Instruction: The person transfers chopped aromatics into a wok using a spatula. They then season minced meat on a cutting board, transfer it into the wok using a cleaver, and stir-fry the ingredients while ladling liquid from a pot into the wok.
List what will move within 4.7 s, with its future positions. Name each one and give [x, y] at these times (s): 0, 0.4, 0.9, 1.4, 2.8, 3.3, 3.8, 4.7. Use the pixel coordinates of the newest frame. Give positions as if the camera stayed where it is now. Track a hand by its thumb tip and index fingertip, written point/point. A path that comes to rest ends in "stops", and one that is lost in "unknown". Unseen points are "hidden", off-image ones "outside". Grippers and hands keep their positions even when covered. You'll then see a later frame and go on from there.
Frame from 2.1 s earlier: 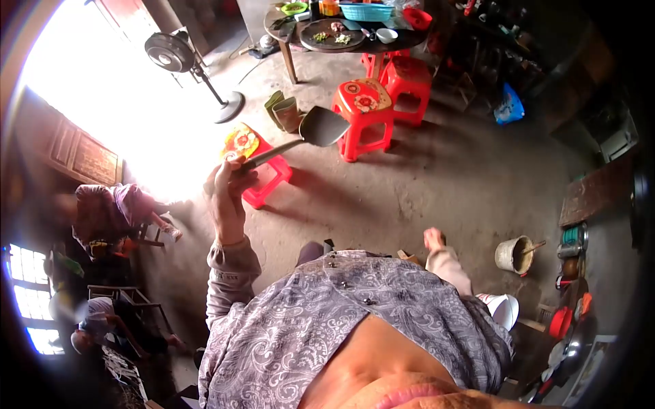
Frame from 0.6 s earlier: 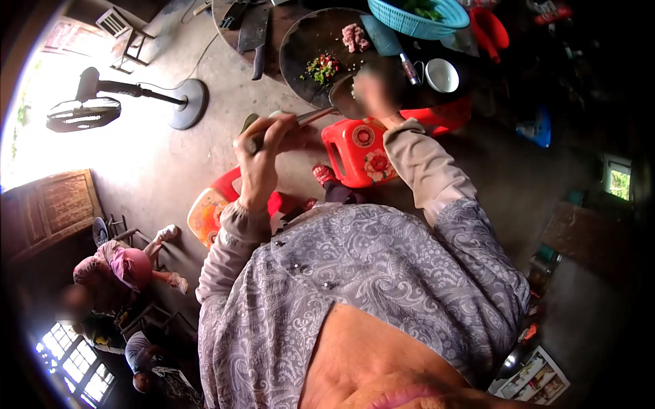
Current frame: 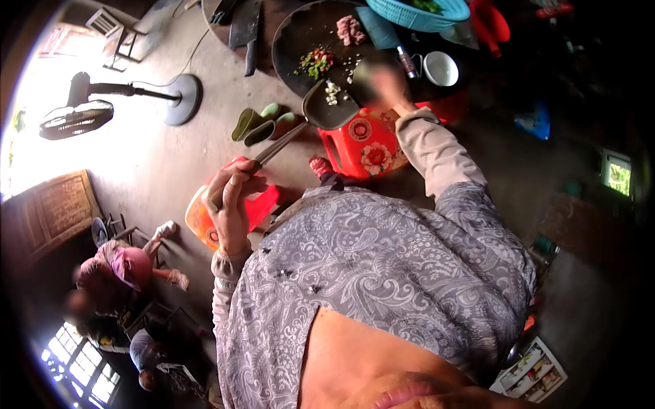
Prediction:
metal spatula with wooden handle: [302, 126] [303, 137] [291, 149] [299, 143] [254, 320] [289, 408] outside outside
portion of chopped garlic: [332, 93] [334, 104] [317, 114] [326, 110] [233, 286] [264, 405] outside outside
left hand: [235, 177]/[246, 177] [235, 189]/[245, 190] [230, 206]/[240, 205] [241, 192]/[252, 192] [279, 382]/[281, 379] outside outside outside
right hand: [374, 79]/[375, 78] [363, 83]/[363, 80] [344, 76]/[345, 76] [337, 84]/[339, 84] [319, 203]/[322, 201] [263, 265]/[264, 261] [234, 351]/[234, 349] [278, 360]/[277, 356]

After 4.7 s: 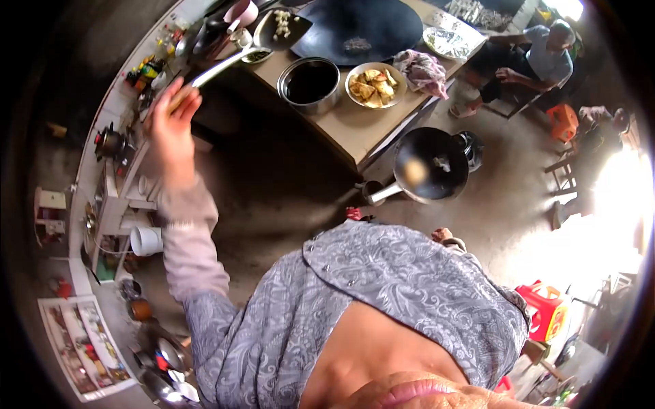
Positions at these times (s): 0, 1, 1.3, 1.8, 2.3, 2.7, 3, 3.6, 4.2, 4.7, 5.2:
metal spatula with wooden handle: [242, 54] [337, 32] [339, 23] [332, 25] [370, 17] [317, 26] [308, 34] [318, 35] [320, 28] [354, 30] [357, 39]
portion of chopped garlic: [281, 24] [358, 45] stops
left hand: [164, 96]/[175, 84] [310, 37]/[312, 36] [318, 15]/[321, 14] outside [345, 10]/[349, 6] outside outside/[316, 6] outside outside [324, 30]/[328, 28] [320, 42]/[324, 43]
right hand: [428, 235]/[429, 235] [365, 282]/[367, 284] [368, 263]/[369, 263] [357, 273]/[359, 275] [361, 271]/[362, 272] [357, 266]/[359, 268] [346, 274]/[347, 274] [352, 292]/[355, 295] [352, 285]/[354, 286] [358, 277]/[360, 277] [377, 256]/[379, 257]

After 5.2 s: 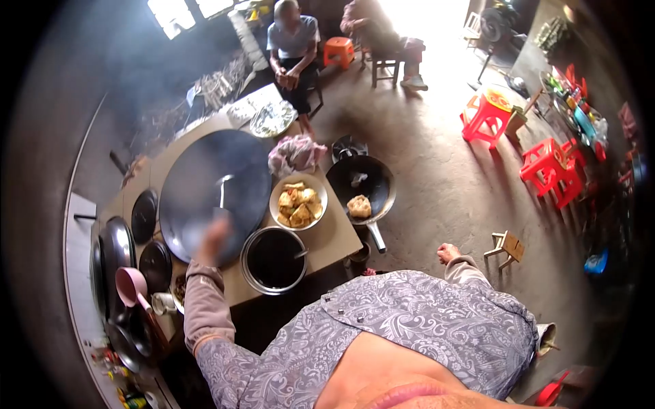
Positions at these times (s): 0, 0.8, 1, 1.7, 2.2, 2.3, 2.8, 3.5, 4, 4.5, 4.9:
metal spatula with wooden handle: [222, 196] [222, 238] [223, 245] [217, 228] [217, 228] [217, 228] [217, 228] hidden hidden hidden hidden
seasoning cup with handle: [163, 304] [163, 304] [163, 304] [165, 303] hidden hidden hidden [500, 111] [543, 96] [555, 86] [557, 84]
left hand: [221, 232]/[225, 228] [226, 289]/[228, 283] [229, 299]/[227, 287] [169, 306]/[173, 302] [201, 345]/[207, 346] [243, 326]/[249, 329] [412, 224]/[415, 230] [498, 120]/[500, 123] [540, 99]/[541, 103] [552, 85]/[551, 88] [555, 83]/[555, 86]
right hand: [438, 252]/[438, 251] [430, 238]/[430, 241] [424, 236]/[425, 239] [441, 250]/[444, 255] [456, 249]/[456, 248] [469, 252]/[468, 250] [524, 242]/[523, 243] [548, 241]/[549, 244] [570, 159]/[569, 160] [576, 128]/[577, 124] [578, 132]/[578, 128]

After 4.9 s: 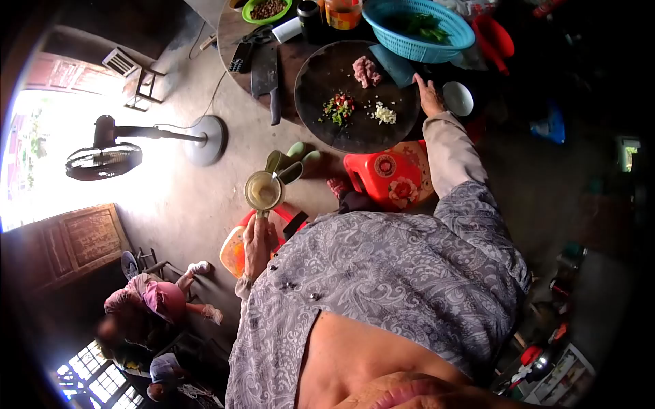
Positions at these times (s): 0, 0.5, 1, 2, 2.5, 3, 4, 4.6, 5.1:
seasoning cup with handle: [264, 191] [279, 119] [297, 112] [318, 94] [317, 87] [305, 94] [306, 99] [309, 108] [284, 97]
left hand: [260, 215]/[268, 224] [270, 144]/[275, 160] [294, 133]/[298, 147] [314, 113]/[318, 126] [313, 105]/[315, 117] [297, 114]/[305, 125] [300, 118]/[304, 132] [301, 128]/[309, 139] [279, 115]/[285, 126]
right hand: [422, 90]/[415, 73] [393, 70]/[386, 61] [313, 119]/[317, 118] [326, 90]/[328, 89] [331, 76]/[329, 77] [364, 58]/[360, 58] [320, 96]/[318, 95] [333, 83]/[334, 81] [353, 69]/[357, 59]

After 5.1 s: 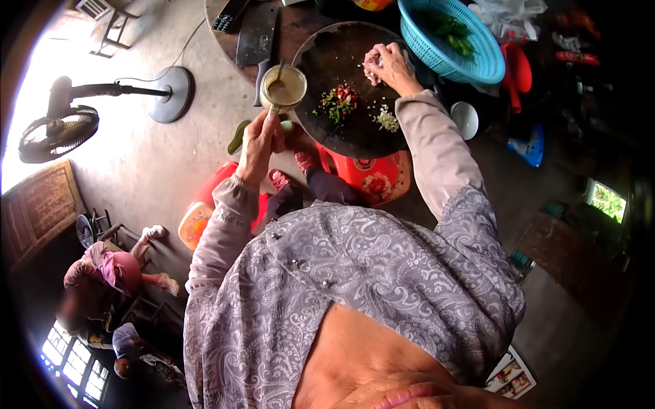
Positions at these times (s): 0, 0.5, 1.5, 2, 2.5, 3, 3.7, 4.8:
seasoning cup with handle: [283, 87] [309, 54] stops
cleaver with steel-banded handle: [432, 82] [432, 82] [432, 82] [417, 73] [433, 89] [356, 59] [373, 66] [355, 62]
left hand: [275, 113]/[279, 128] [298, 75]/[301, 88] [401, 107]/[411, 99] [440, 98]/[436, 98] [419, 121]/[431, 116] [347, 103]/[346, 83] [369, 107]/[365, 86] [358, 108]/[352, 91]
right hand: [370, 64]/[378, 53] [376, 71]/[374, 61] [362, 87]/[372, 63] [354, 130]/[362, 110] [376, 141]/[379, 127] [374, 46]/[378, 43] [395, 68]/[391, 53] [375, 67]/[375, 57]

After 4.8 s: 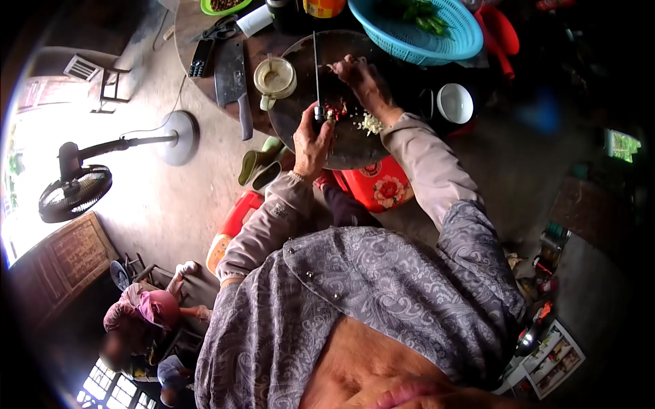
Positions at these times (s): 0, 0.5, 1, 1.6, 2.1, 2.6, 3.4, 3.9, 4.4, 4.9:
cleaver with steel-banded handle: [317, 76] [336, 74] [334, 66] [331, 72] [342, 82] [337, 73] [338, 70] [319, 70] [342, 72] [329, 69]
pile of minced meat: [342, 71] [351, 72] hidden hidden hidden [359, 77] [361, 75] [349, 67] [358, 67] [351, 65]
left hand: [331, 122]/[323, 105] [342, 119]/[334, 101] [341, 111]/[334, 95] [338, 109]/[330, 94] [343, 112]/[337, 91] [342, 117]/[334, 98] [341, 114]/[334, 96] [331, 114]/[324, 99] [350, 118]/[342, 101] [347, 115]/[339, 101]
right hand: [345, 73]/[342, 64] [354, 69]/[358, 57] [361, 61]/[357, 63] [360, 88]/[358, 69] [353, 64]/[355, 58] [361, 82]/[362, 65] [374, 82]/[380, 63] [346, 65]/[345, 54] [367, 73]/[369, 52] [350, 57]/[353, 54]

